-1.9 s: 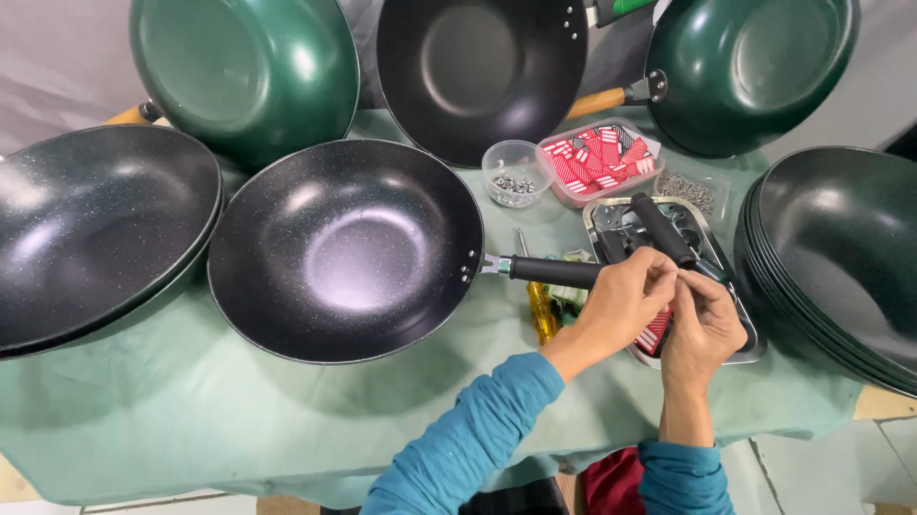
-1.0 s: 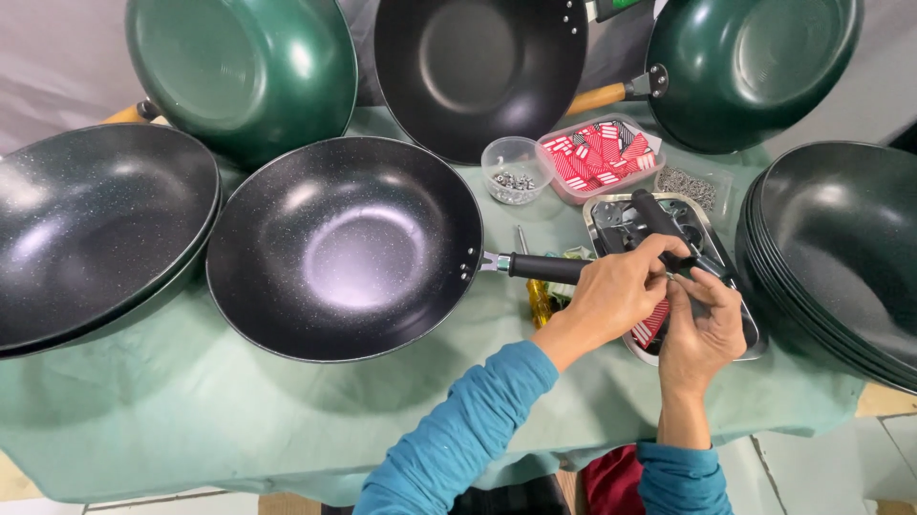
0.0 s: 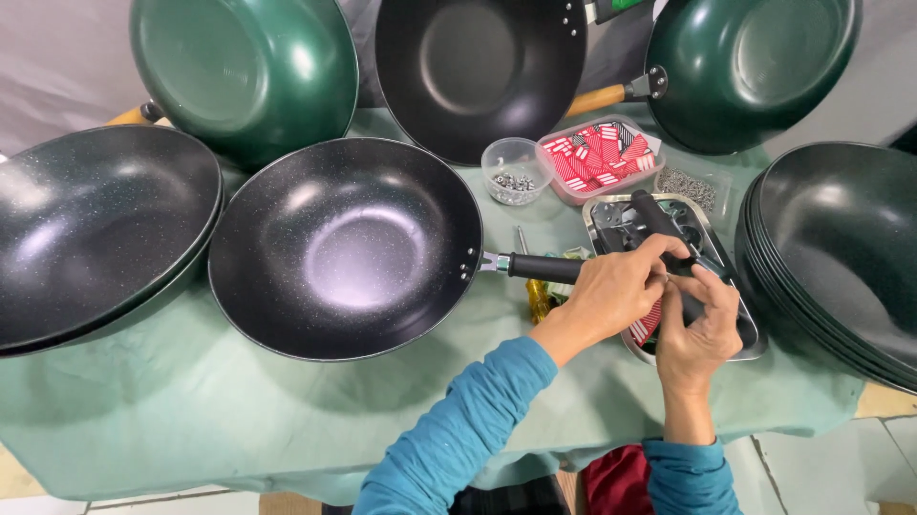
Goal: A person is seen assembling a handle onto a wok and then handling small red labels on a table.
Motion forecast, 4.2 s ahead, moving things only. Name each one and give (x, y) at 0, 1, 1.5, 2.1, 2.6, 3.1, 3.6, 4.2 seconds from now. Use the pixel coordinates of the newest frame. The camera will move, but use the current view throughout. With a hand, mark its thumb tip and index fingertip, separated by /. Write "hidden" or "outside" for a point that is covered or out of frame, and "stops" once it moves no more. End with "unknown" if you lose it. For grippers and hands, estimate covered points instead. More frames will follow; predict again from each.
green patterned cloth: (559, 293) (559, 293) (559, 293) (559, 293) (549, 322) (570, 261) (481, 263) (505, 263)
left hand: (659, 282)/(680, 252) (656, 281)/(669, 246) (650, 276)/(655, 249) (523, 315)/(535, 298) (514, 288)/(516, 271) (557, 309)/(556, 297) (506, 287)/(514, 275) (511, 305)/(518, 261)
right hand: (670, 281)/(695, 269) (674, 284)/(738, 272) (680, 287)/(700, 270) (573, 317)/(550, 278) (587, 346)/(568, 310) (624, 293)/(601, 256) (488, 278)/(480, 255) (509, 280)/(506, 243)

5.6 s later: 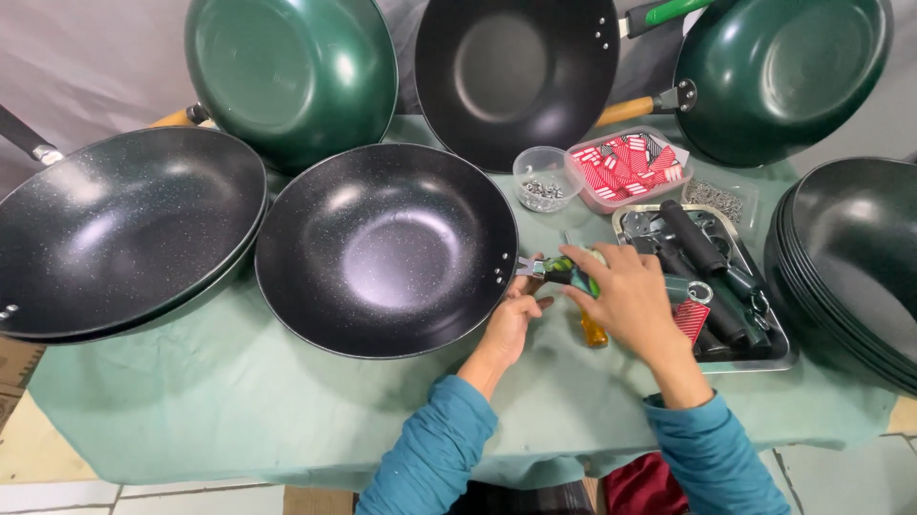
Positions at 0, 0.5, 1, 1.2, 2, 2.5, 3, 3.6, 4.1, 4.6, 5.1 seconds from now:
green patterned cloth: (573, 269) (624, 271) (616, 270) (625, 275) (635, 300) (606, 276) (572, 266) (619, 272) (642, 273) (606, 268) (637, 308)
left hand: (541, 313)/(547, 260) (540, 314)/(545, 259) (539, 314)/(541, 257) (536, 312)/(542, 261) (548, 320)/(549, 261) (544, 318)/(545, 260) (544, 317)/(551, 275) (543, 317)/(549, 264) (541, 313)/(547, 259) (541, 314)/(549, 258) (546, 310)/(556, 280)
right hand: (565, 290)/(565, 250) (606, 288)/(605, 256) (603, 286)/(575, 272) (617, 301)/(610, 258) (580, 265)/(593, 268) (588, 303)/(584, 267) (546, 293)/(543, 260) (585, 295)/(577, 266) (618, 296)/(606, 269) (578, 301)/(561, 276) (618, 326)/(601, 307)

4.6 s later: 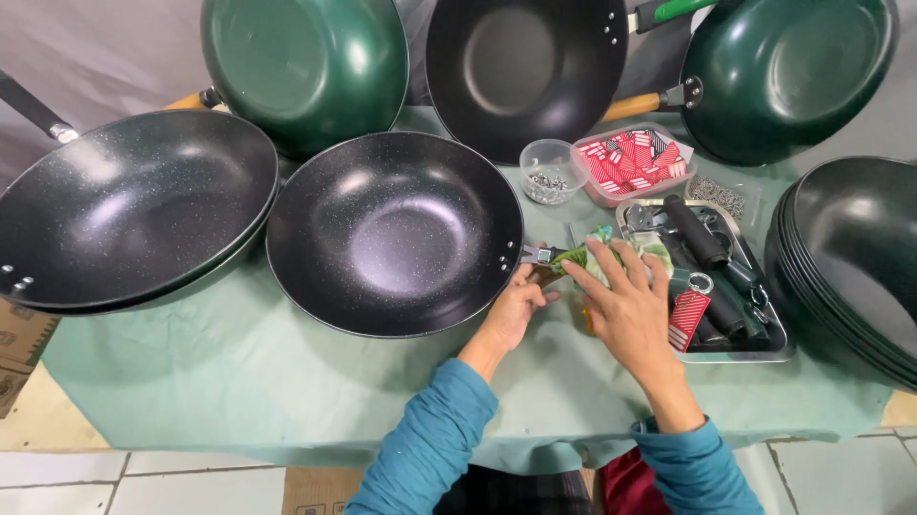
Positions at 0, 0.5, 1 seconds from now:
green patterned cloth: (609, 257) (639, 296) (574, 311)
left hand: (544, 302)/(553, 249) (549, 299)/(560, 270) (488, 311)/(483, 282)
right hand: (581, 290)/(565, 264) (620, 314)/(604, 294) (527, 334)/(548, 296)

